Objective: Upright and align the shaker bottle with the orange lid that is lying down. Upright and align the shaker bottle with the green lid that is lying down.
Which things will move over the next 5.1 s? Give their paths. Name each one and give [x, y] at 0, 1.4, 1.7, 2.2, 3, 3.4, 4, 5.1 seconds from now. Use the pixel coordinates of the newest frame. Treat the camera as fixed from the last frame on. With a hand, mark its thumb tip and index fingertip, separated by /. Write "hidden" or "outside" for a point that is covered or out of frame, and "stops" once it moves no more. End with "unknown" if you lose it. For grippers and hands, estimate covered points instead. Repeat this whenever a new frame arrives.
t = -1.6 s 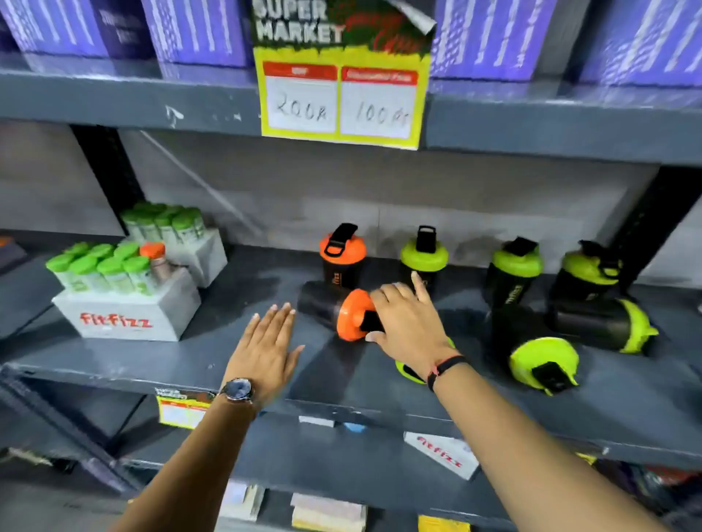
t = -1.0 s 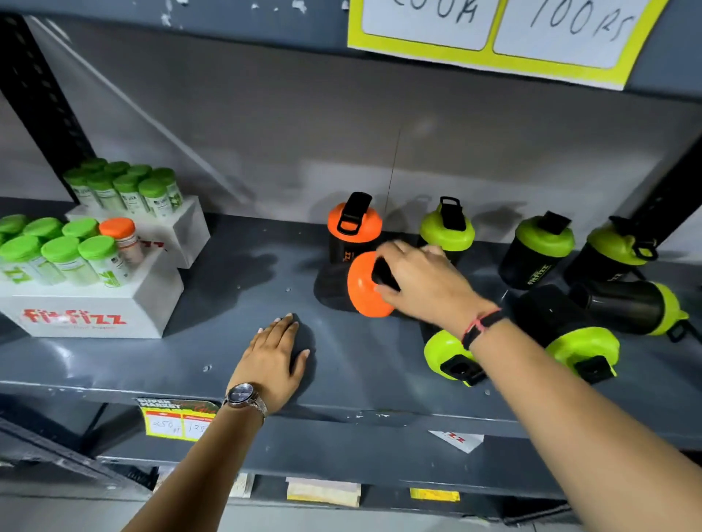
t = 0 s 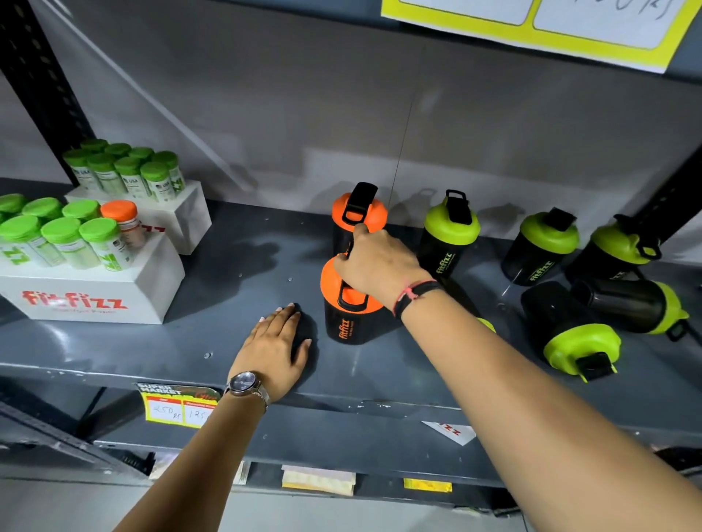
black shaker bottle with orange lid: [352, 302] [334, 300] stops
black shaker bottle with green lid: [569, 331] [569, 331] [569, 331] [569, 331] [572, 331] [592, 320] [576, 321] [567, 318]
black shaker bottle with green lid: [630, 305] [630, 305] [630, 305] [630, 305] [630, 305] [630, 305] [630, 305] [614, 305]
left hand: [305, 340]/[292, 318] [416, 355]/[393, 333] [417, 355]/[393, 334] [422, 362]/[398, 340] [515, 370]/[484, 352] [515, 371]/[486, 348] [517, 372]/[489, 349] [653, 364]/[596, 356]
right hand: [340, 248]/[356, 234] [480, 281]/[475, 259] [476, 281]/[468, 243] [470, 255]/[488, 246] [582, 372]/[599, 362] [615, 301]/[607, 272] [585, 284]/[586, 263] [690, 296]/[657, 302]

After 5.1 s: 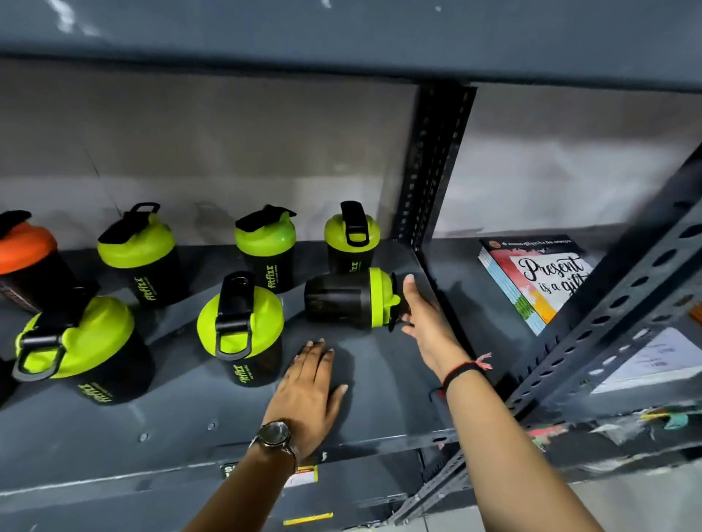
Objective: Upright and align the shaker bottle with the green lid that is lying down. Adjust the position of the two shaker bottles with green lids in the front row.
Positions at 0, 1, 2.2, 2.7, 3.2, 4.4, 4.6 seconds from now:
black shaker bottle with green lid: [246, 333] [246, 333] [246, 333] [246, 333] [248, 337] [247, 351] [248, 352]
black shaker bottle with green lid: [351, 299] [371, 327] [361, 331] [371, 327] [373, 330] [376, 340] [377, 341]
left hand: [341, 367]/[326, 363] [336, 382]/[318, 364] [337, 386]/[320, 365] [261, 395]/[210, 375] [283, 380]/[236, 347] [273, 401]/[235, 357] [273, 402]/[236, 358]
right hand: [403, 279]/[398, 288] [367, 301]/[381, 269] [350, 293]/[383, 277] [390, 373]/[419, 337] [341, 372]/[378, 337] [347, 386]/[386, 345] [346, 386]/[386, 345]

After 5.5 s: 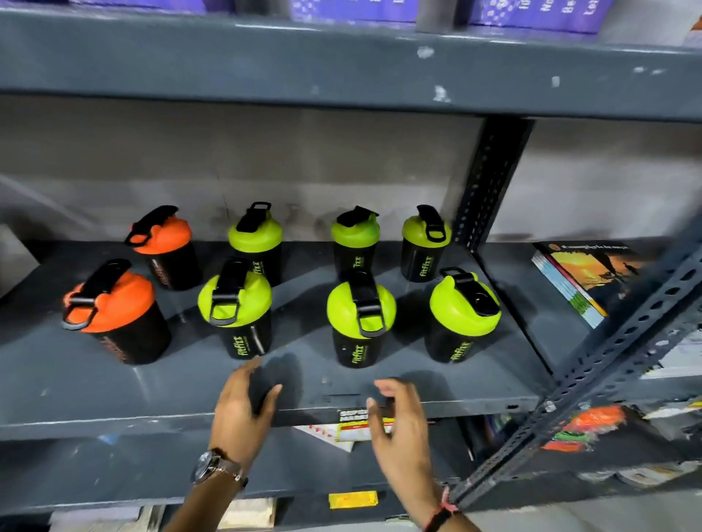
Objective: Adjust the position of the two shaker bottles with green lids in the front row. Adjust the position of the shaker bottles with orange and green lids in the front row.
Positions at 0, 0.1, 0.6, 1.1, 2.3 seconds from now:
black shaker bottle with orange lid: [121, 316] [121, 316] [131, 316] [120, 329] [120, 331]
black shaker bottle with green lid: [238, 312] [238, 312] [243, 312] [243, 325] [244, 325]
left hand: [276, 390]/[257, 363] [226, 391]/[200, 372] [164, 357]/[111, 322] [149, 365]/[108, 345] [144, 374]/[103, 353]
right hand: [367, 399]/[372, 378] [312, 394]/[321, 365] [215, 354]/[270, 321] [220, 365]/[263, 337] [219, 365]/[266, 348]

